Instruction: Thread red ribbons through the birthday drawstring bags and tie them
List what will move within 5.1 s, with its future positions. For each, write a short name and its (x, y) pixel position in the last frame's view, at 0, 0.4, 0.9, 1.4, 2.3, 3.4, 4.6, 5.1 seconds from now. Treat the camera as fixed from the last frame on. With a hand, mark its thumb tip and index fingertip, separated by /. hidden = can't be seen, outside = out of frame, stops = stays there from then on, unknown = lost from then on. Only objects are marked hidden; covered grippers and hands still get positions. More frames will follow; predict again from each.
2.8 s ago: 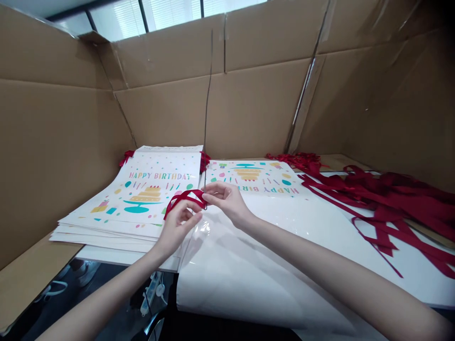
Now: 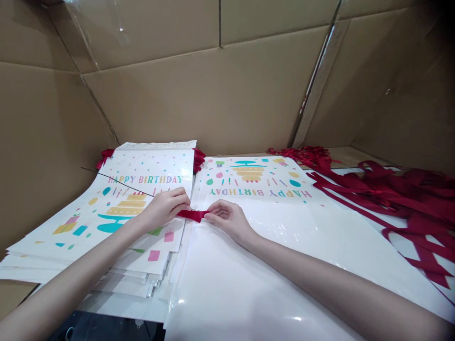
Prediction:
red ribbon: (189, 215) (189, 215) (190, 214) (190, 212) (169, 195) (178, 233) (180, 235) (184, 239)
thin metal threading wire: (142, 192) (146, 189) (147, 184) (148, 183) (153, 180) (137, 200) (139, 210) (144, 212)
white birthday drawstring bag: (288, 270) (288, 270) (288, 270) (288, 270) (288, 270) (299, 266) (287, 263) (286, 263)
left hand: (187, 201)/(187, 210) (189, 200)/(188, 208) (189, 195)/(187, 203) (189, 193)/(186, 202) (207, 208)/(206, 213) (190, 226)/(186, 232) (189, 223)/(185, 230) (192, 226)/(186, 235)
right hand: (205, 215)/(208, 213) (205, 218)/(208, 213) (206, 212)/(213, 219) (208, 210)/(212, 218) (205, 216)/(206, 218) (207, 236)/(200, 222) (201, 230)/(204, 236) (202, 230)/(205, 237)

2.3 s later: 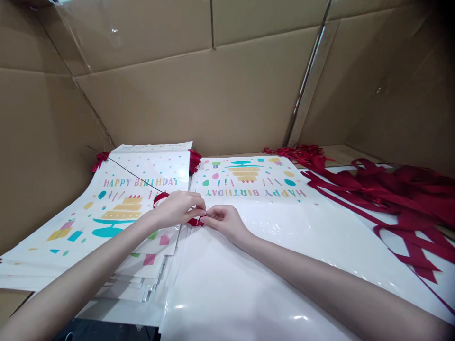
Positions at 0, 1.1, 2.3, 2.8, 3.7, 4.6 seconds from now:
red ribbon: (164, 198) (173, 236) (176, 238) (179, 242) (181, 241) (186, 238)
thin metal threading wire: (147, 184) (131, 205) (134, 214) (139, 216) (140, 221) (146, 215)
white birthday drawstring bag: (284, 272) (293, 269) (271, 261) stops
left hand: (202, 210)/(202, 215) (185, 229)/(182, 235) (185, 225)/(181, 233) (187, 229)/(182, 238) (190, 227)/(183, 237) (194, 227)/(189, 228)
right hand: (200, 218)/(202, 221) (203, 238)/(196, 225) (197, 232)/(200, 239) (197, 232)/(200, 239) (195, 232)/(201, 237) (198, 231)/(195, 236)

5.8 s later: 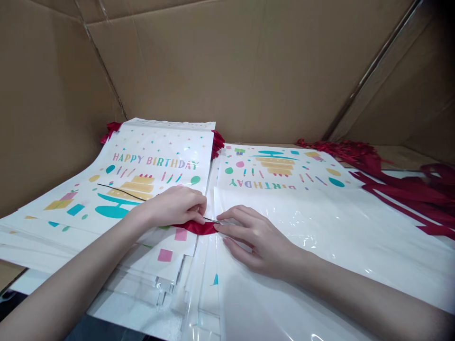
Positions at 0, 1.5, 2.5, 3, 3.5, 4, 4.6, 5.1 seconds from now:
red ribbon: (195, 227) (177, 215) (177, 221) (179, 226) (187, 228) (211, 224) (191, 240) (191, 240)
thin metal threading wire: (146, 201) (192, 216) (171, 209) (147, 222) (150, 225) (201, 230) (182, 233) (162, 221)
white birthday drawstring bag: (316, 275) (319, 277) (345, 289) (348, 293) (351, 297) (361, 310) (351, 327) (333, 326)
left hand: (204, 216)/(199, 219) (180, 196)/(176, 203) (142, 205)/(150, 201) (134, 214)/(136, 217) (131, 219)/(126, 227) (199, 223)/(200, 231) (157, 232)/(156, 234) (144, 215)/(147, 210)
right hand: (228, 238)/(214, 233) (228, 240)/(213, 231) (231, 242)/(213, 232) (230, 243)/(214, 236) (231, 244)/(217, 225) (226, 245)/(212, 220) (259, 273)/(240, 217) (242, 268)/(238, 216)

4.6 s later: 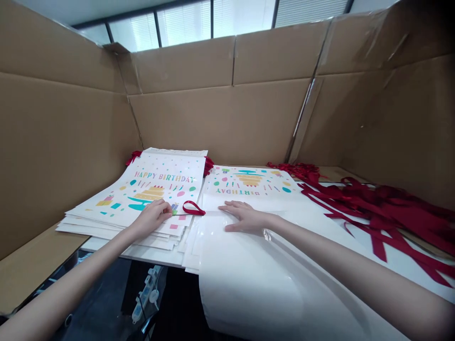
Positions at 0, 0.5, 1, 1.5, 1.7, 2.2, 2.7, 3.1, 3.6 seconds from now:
thin metal threading wire: (185, 215) (174, 206) (173, 203) (185, 208) hidden hidden hidden hidden hidden
white birthday drawstring bag: (270, 254) (270, 266) (269, 272) (271, 275) (269, 274) (269, 276) (268, 277) (264, 272) (268, 269)
left hand: (171, 213)/(170, 215) (164, 203)/(165, 202) (159, 204)/(159, 198) (182, 210)/(182, 202) (192, 211)/(191, 203) (201, 212)/(201, 205) (209, 223)/(214, 218) (230, 224)/(231, 211) (233, 230)/(229, 216)
right hand: (226, 230)/(220, 208) (217, 228)/(219, 207) (218, 229)/(220, 208) (217, 230)/(220, 210) (217, 230)/(220, 210) (216, 230)/(220, 210) (218, 229)/(220, 209) (224, 227)/(223, 206) (301, 230)/(296, 215)

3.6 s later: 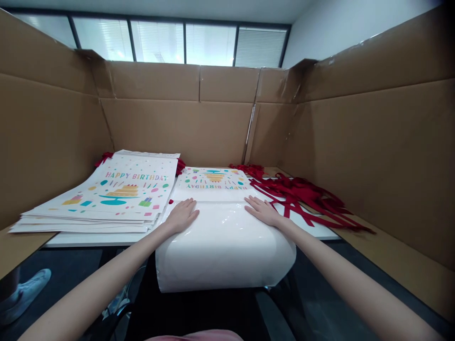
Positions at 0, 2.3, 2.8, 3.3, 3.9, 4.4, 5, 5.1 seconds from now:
red ribbon: (171, 202) (171, 202) (171, 202) (171, 202) (268, 202) stops

